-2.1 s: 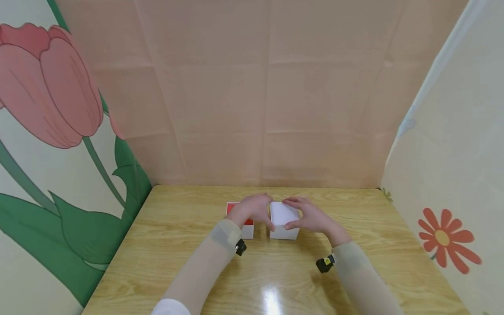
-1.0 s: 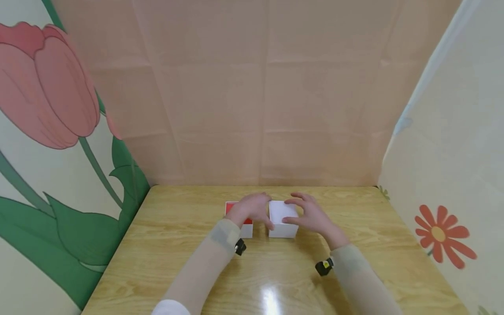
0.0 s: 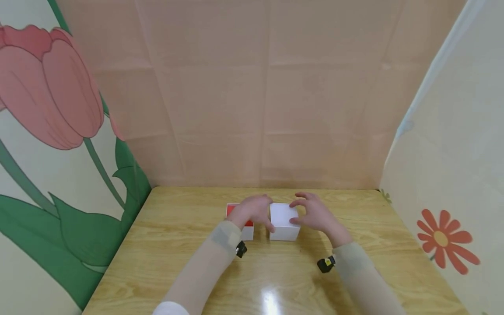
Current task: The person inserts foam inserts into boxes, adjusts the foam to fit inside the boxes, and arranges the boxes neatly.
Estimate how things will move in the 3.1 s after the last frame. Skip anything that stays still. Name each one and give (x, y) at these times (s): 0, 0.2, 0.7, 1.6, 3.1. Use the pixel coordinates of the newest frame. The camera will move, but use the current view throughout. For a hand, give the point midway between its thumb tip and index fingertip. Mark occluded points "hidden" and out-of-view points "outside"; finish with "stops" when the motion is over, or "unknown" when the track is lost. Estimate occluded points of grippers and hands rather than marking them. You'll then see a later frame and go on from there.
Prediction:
left hand: (284, 217) (284, 217) (284, 217) (284, 217) (262, 205)
right hand: (300, 214) (297, 214) (287, 213) (288, 212) (296, 214)

